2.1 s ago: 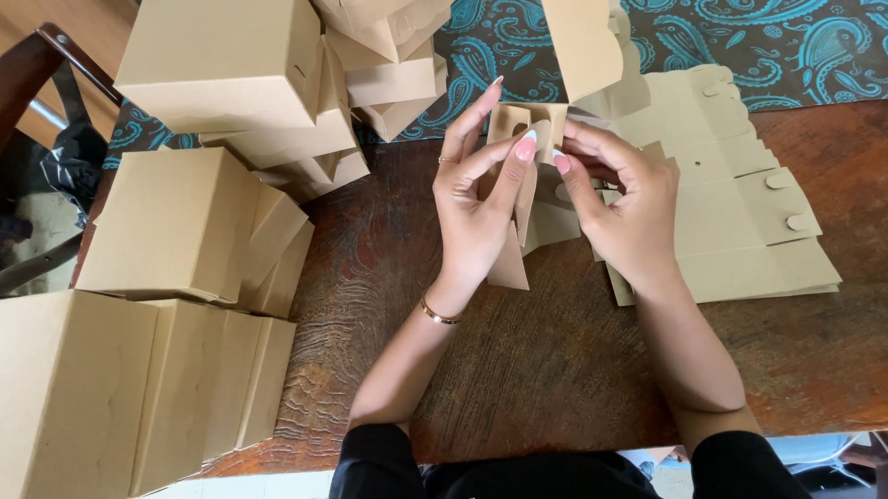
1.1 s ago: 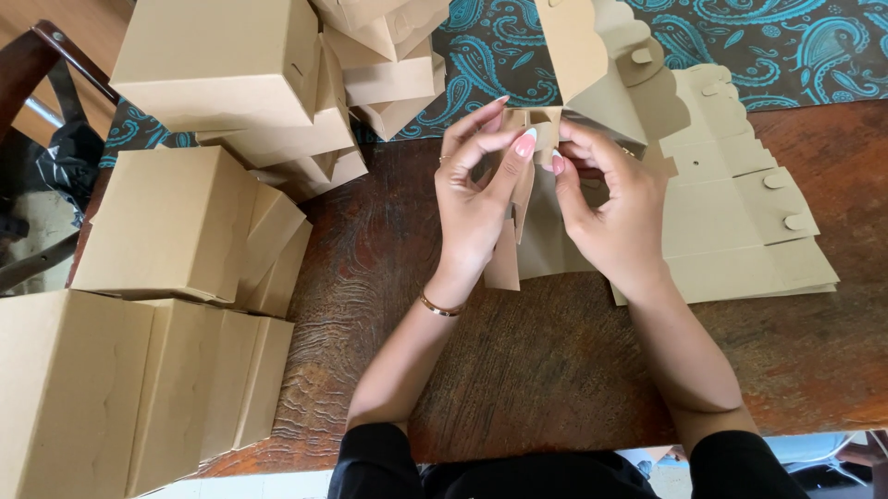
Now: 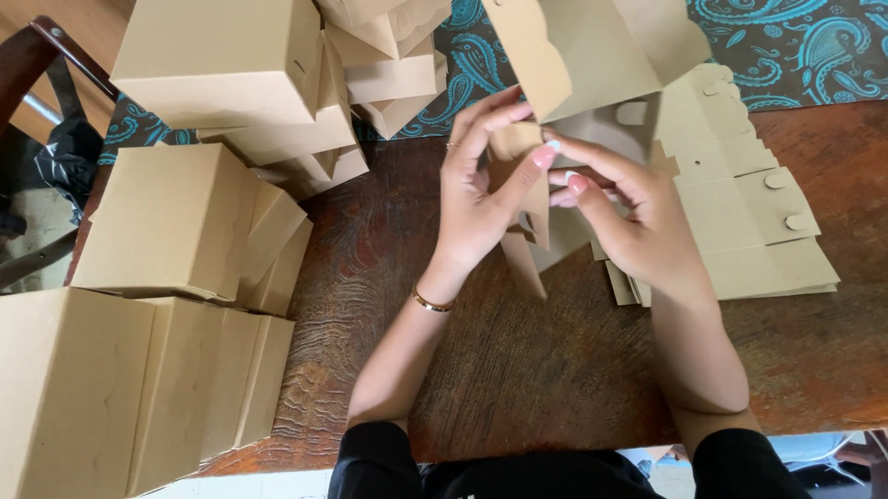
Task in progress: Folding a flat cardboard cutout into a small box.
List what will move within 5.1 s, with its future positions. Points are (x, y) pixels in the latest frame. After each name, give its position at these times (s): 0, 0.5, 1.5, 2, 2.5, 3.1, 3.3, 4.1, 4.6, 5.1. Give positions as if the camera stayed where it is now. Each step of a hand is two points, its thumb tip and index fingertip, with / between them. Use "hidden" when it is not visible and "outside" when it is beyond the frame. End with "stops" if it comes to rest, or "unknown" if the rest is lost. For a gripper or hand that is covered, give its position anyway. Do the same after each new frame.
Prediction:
small brown cardboard box with scalloped lid: (583, 132) (464, 118) (459, 128) (495, 92) (476, 155) (510, 157) (504, 160) (492, 164) (483, 164) (461, 178)
left hand: (544, 152)/(528, 108) (355, 115)/(349, 104) (324, 125)/(312, 95) (405, 112)/(351, 83) (518, 176)/(533, 159) (563, 176)/(569, 172) (555, 183)/(553, 180) (546, 182)/(559, 180) (530, 172)/(543, 154) (533, 162)/(539, 134)
right hand: (570, 180)/(552, 134) (654, 127)/(657, 85) (628, 168)/(702, 82) (603, 133)/(627, 52) (583, 180)/(620, 139) (611, 146)/(610, 146) (620, 150)/(612, 154) (609, 157)/(608, 173) (591, 155)/(592, 160) (570, 148)/(578, 68)

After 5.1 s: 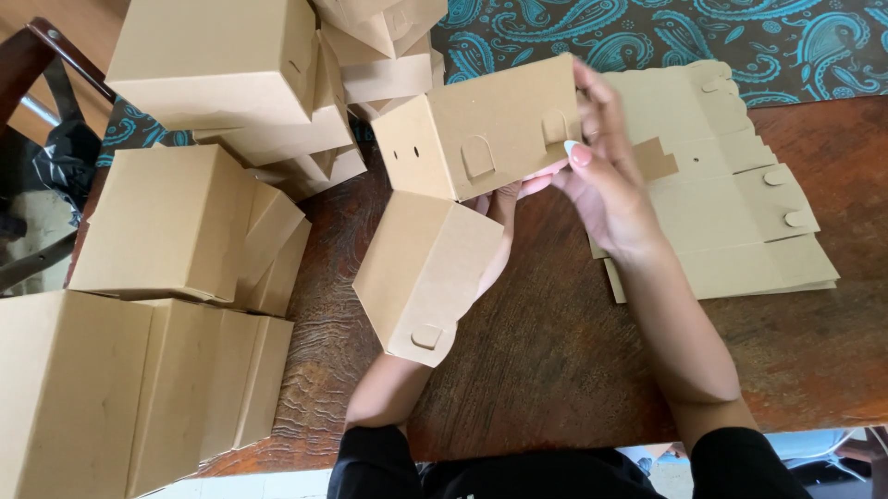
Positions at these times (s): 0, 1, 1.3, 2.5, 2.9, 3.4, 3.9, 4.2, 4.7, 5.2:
small brown cardboard box with scalloped lid: (458, 180) (483, 161) (550, 148) (435, 85) (418, 84) (538, 90) (469, 166) (476, 166) (486, 163) (486, 164)
left hand: (530, 165)/(536, 136) (578, 208)/(577, 136) (532, 179)/(539, 146) (390, 140)/(387, 105) (399, 147)/(377, 102) (527, 142)/(478, 143) (482, 214)/(422, 201) (478, 223)/(465, 233) (475, 227)/(484, 235) (473, 228)/(483, 234)
right hand: (567, 150)/(575, 69) (605, 114)/(595, 93) (654, 105)/(704, 153) (551, 193)/(555, 205) (566, 175)/(573, 183) (538, 183)/(543, 178) (497, 253)/(496, 236) (499, 239)/(501, 236) (509, 227)/(508, 227) (504, 233)/(499, 218)

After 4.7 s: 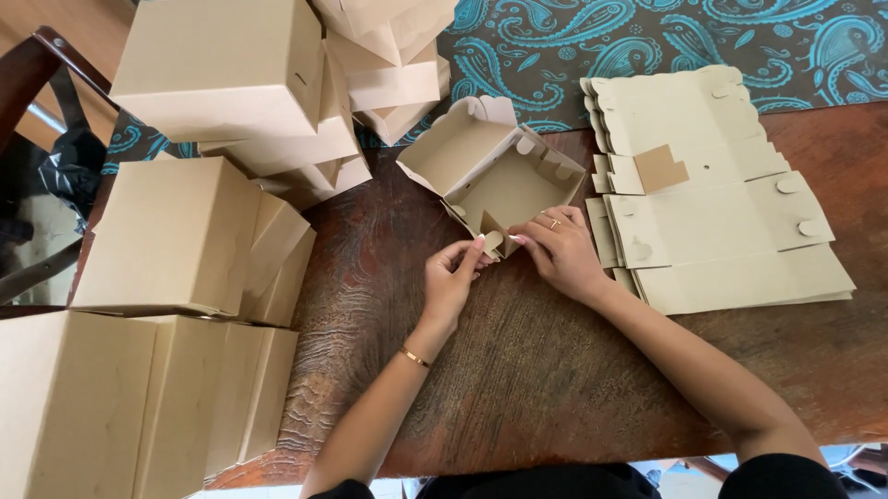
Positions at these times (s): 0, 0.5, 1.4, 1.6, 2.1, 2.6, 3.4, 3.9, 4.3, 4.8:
small brown cardboard box with scalloped lid: (491, 173) (490, 174) (492, 178) (494, 179) (495, 187) (522, 236) (500, 223) (493, 236) (499, 233) (504, 236)
left hand: (480, 237)/(488, 245) (478, 238)/(488, 243) (485, 241)/(489, 247) (484, 241)/(489, 247) (482, 241)/(463, 248) (457, 238)/(438, 250) (432, 236)/(433, 201) (416, 242)/(426, 192) (459, 289)/(442, 199) (456, 244)/(447, 208)
right hand: (514, 237)/(513, 236) (510, 243)/(504, 228) (509, 248)/(499, 232) (506, 251)/(495, 234) (512, 259)/(496, 226) (568, 171)/(577, 179) (559, 198)/(544, 180) (560, 195)/(541, 174) (554, 271)/(523, 190) (556, 217)/(543, 179)

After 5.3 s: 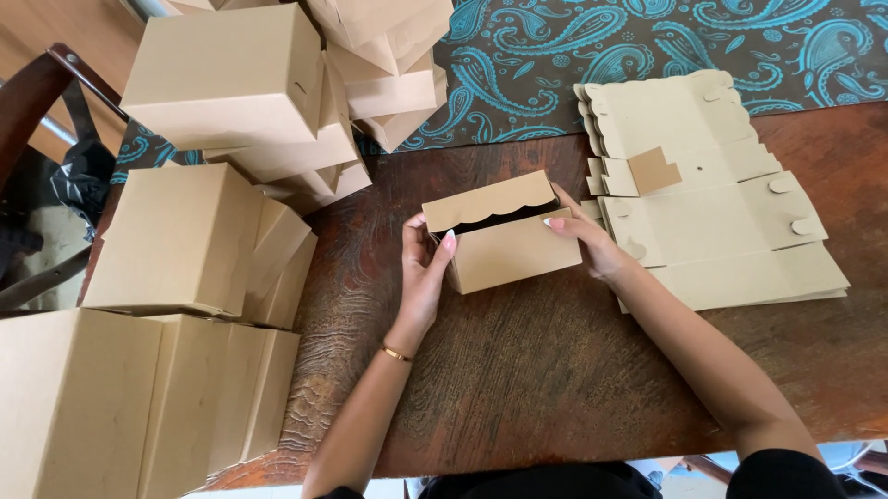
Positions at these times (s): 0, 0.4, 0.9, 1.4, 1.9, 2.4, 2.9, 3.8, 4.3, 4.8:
small brown cardboard box with scalloped lid: (502, 231) (503, 228) (488, 221) (476, 218) (477, 218) (479, 222) (493, 235) (514, 229) (516, 224) (494, 201)
left hand: (449, 235)/(433, 212) (440, 233)/(435, 210) (441, 244)/(412, 200) (435, 242)/(408, 204) (434, 238)/(402, 200) (436, 239)/(407, 200) (428, 245)/(426, 200) (516, 308)/(492, 247) (516, 278)/(473, 208) (471, 248)/(434, 208)
right hand: (554, 224)/(547, 183) (551, 217)/(539, 178) (548, 201)/(553, 191) (544, 216)/(538, 198) (546, 216)/(536, 197) (546, 219)/(537, 197) (542, 215)/(532, 171) (571, 179)/(552, 169) (570, 190)/(567, 151) (555, 202)/(541, 178)

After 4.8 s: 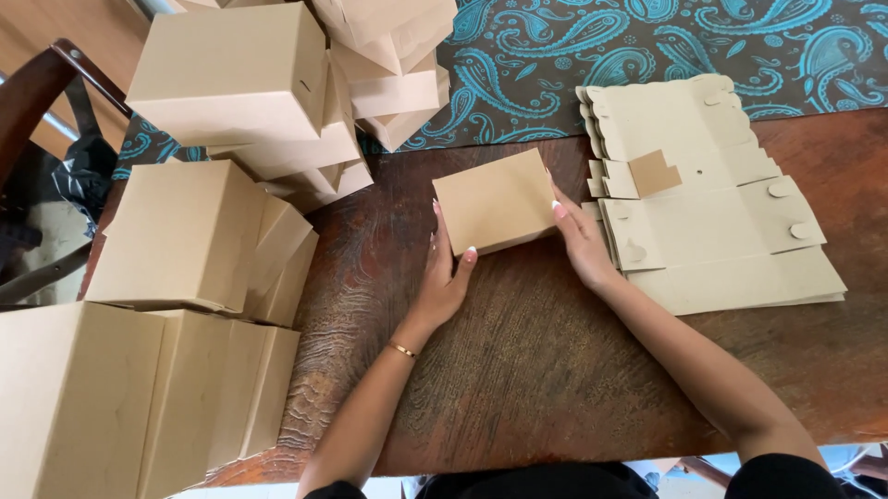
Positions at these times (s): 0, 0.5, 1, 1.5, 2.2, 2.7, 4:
small brown cardboard box with scalloped lid: (495, 202) (489, 220) (495, 238) (477, 230) (504, 217) (489, 228) (503, 218)
left hand: (472, 249)/(436, 209) (442, 235)/(394, 194) (449, 238)/(418, 199) (425, 232)/(399, 203) (458, 239)/(434, 198) (443, 234)/(415, 196) (464, 244)/(430, 207)
right hand: (556, 204)/(542, 181) (540, 228)/(551, 178) (546, 224)/(542, 190) (535, 232)/(536, 192) (557, 219)/(555, 185) (549, 227)/(540, 189) (563, 225)/(555, 192)

